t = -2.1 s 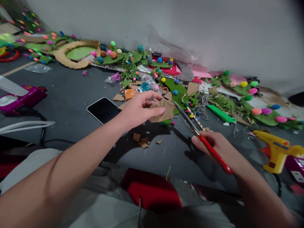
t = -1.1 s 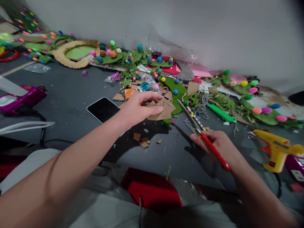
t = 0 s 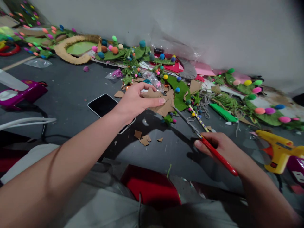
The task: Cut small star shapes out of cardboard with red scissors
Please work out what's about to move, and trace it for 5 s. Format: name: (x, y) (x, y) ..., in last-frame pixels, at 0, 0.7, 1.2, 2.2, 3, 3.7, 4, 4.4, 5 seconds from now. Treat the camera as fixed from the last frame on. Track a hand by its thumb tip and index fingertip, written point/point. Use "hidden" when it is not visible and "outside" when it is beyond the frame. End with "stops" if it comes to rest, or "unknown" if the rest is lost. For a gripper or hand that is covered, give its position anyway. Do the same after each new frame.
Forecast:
cardboard piece with star outlines: (161, 103) (161, 100) (162, 101) (162, 101) (162, 101) (161, 101) (162, 101) (155, 98) (165, 100)
left hand: (166, 100)/(155, 93) (165, 97)/(156, 93) (168, 99)/(156, 96) (166, 98)/(156, 95) (166, 99)/(157, 96) (166, 99)/(157, 96) (165, 99)/(157, 95) (155, 101)/(148, 82) (163, 101)/(162, 95)
right hand: (189, 145)/(208, 151) (189, 147)/(206, 152) (188, 146)/(205, 152) (188, 142)/(206, 150) (188, 142)/(206, 150) (185, 140)/(207, 147) (184, 142)/(205, 149) (189, 141)/(209, 149) (190, 152)/(203, 153)

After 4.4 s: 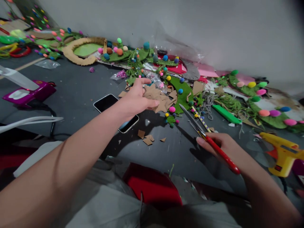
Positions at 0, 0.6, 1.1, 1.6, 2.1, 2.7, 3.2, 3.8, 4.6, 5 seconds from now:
red and yellow scissors: (205, 136) (200, 140) (199, 141) (198, 142) (198, 142) (197, 143) (198, 144) (197, 143) (197, 141) (198, 140)
cardboard piece with star outlines: (159, 99) (169, 101) (171, 106) stops
left hand: (159, 102)/(152, 83) (167, 102)/(166, 96) (171, 107)/(170, 99) (171, 109)/(173, 102) (171, 110)/(173, 103) (171, 110)/(170, 101) (171, 111)/(170, 102) (171, 111)/(170, 103) (171, 110)/(169, 104) (170, 109)/(165, 106)
right hand: (192, 142)/(212, 150) (193, 153)/(206, 154) (192, 155)/(205, 156) (192, 156)/(203, 157) (191, 155)/(203, 157) (189, 154)/(201, 157) (188, 153)/(202, 157) (189, 154)/(202, 157) (189, 153)/(205, 156) (191, 151)/(207, 154)

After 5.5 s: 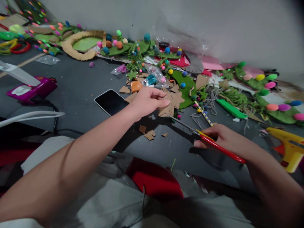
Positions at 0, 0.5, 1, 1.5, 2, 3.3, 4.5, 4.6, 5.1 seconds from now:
red and yellow scissors: (200, 134) (202, 137) (234, 102) (239, 103) (245, 100) (202, 119) (202, 121) (202, 122) (206, 119)
cardboard piece with star outlines: (171, 102) (166, 95) (182, 100) (186, 106) (180, 100) (175, 94) stops
left hand: (170, 104)/(167, 100) (164, 95)/(162, 91) (184, 106)/(176, 97) (189, 113)/(179, 103) (182, 104)/(174, 95) (184, 100)/(177, 94) (184, 101)/(177, 97) (184, 101)/(177, 98) (180, 99)/(174, 95)
right hand: (191, 146)/(210, 147) (196, 152)/(213, 150) (196, 115)/(211, 120) (196, 116)/(211, 120) (208, 110)/(222, 118) (188, 125)/(202, 137) (188, 126)/(200, 141) (187, 126)/(200, 141) (192, 122)/(209, 137)

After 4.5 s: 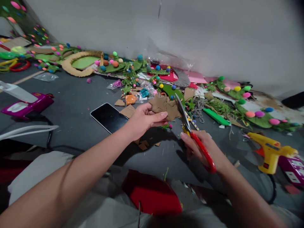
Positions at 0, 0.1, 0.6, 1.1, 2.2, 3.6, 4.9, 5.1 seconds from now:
red and yellow scissors: (190, 130) (189, 131) (193, 128) (195, 139) (196, 139) (195, 140) (192, 141) (192, 141)
cardboard piece with star outlines: (165, 108) (165, 108) (163, 108) (162, 104) (164, 109) (165, 112) (161, 116) (160, 116)
left hand: (171, 114)/(166, 110) (171, 114)/(166, 110) (168, 112)/(164, 108) (162, 109)/(159, 93) (162, 113)/(163, 103) (162, 115)/(165, 104) (165, 113)/(162, 109) (165, 114)/(162, 110)
right hand: (177, 135)/(189, 149) (177, 135)/(190, 149) (181, 132)/(198, 145) (184, 146)/(200, 152) (186, 147)/(203, 154) (184, 147)/(201, 154) (188, 151)/(201, 154) (187, 150)/(200, 154)

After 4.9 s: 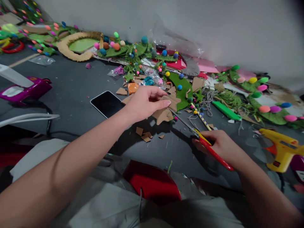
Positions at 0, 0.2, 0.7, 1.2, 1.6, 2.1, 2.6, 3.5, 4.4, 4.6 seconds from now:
red and yellow scissors: (199, 135) (198, 135) (198, 135) (202, 135) (207, 131) (200, 133) stops
cardboard piece with star outlines: (166, 106) (166, 107) (166, 106) (164, 99) (164, 90) (170, 87) (169, 87) (173, 94) stops
left hand: (171, 103)/(168, 99) (171, 104)/(168, 99) (171, 103)/(168, 100) (166, 98)/(164, 87) (161, 90)/(156, 88) (171, 96)/(165, 95) (173, 97)/(165, 95) (177, 103)/(173, 100) (176, 95)/(174, 103) (177, 96)/(172, 103)
right hand: (193, 144)/(207, 148) (192, 144)/(206, 148) (190, 146)/(203, 150) (191, 143)/(209, 149) (195, 137)/(214, 146) (186, 140)/(203, 147) (186, 140)/(204, 148) (185, 136)/(205, 147) stops

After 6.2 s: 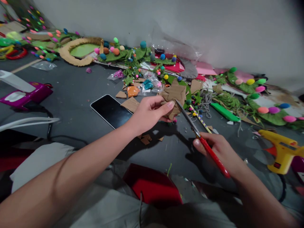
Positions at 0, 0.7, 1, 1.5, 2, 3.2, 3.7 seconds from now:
red and yellow scissors: (199, 136) (198, 135) (197, 136) (198, 139) (225, 127) (222, 130) (222, 130)
cardboard piece with star outlines: (173, 100) (172, 100) (168, 104) (157, 92) (172, 124) (173, 139) (171, 137)
green utility knife: (226, 113) (226, 113) (226, 113) (226, 113) (226, 113) (260, 112) (256, 110)
left hand: (179, 104)/(173, 111) (176, 102)/(172, 108) (170, 95)/(166, 103) (155, 84)/(154, 91) (170, 121)/(166, 112) (165, 141)/(169, 144) (170, 143)/(166, 141)
right hand: (186, 142)/(205, 150) (186, 141)/(205, 150) (184, 142)/(203, 150) (187, 147)/(205, 154) (231, 138)/(230, 131) (252, 107)/(284, 91) (226, 109)/(230, 107)

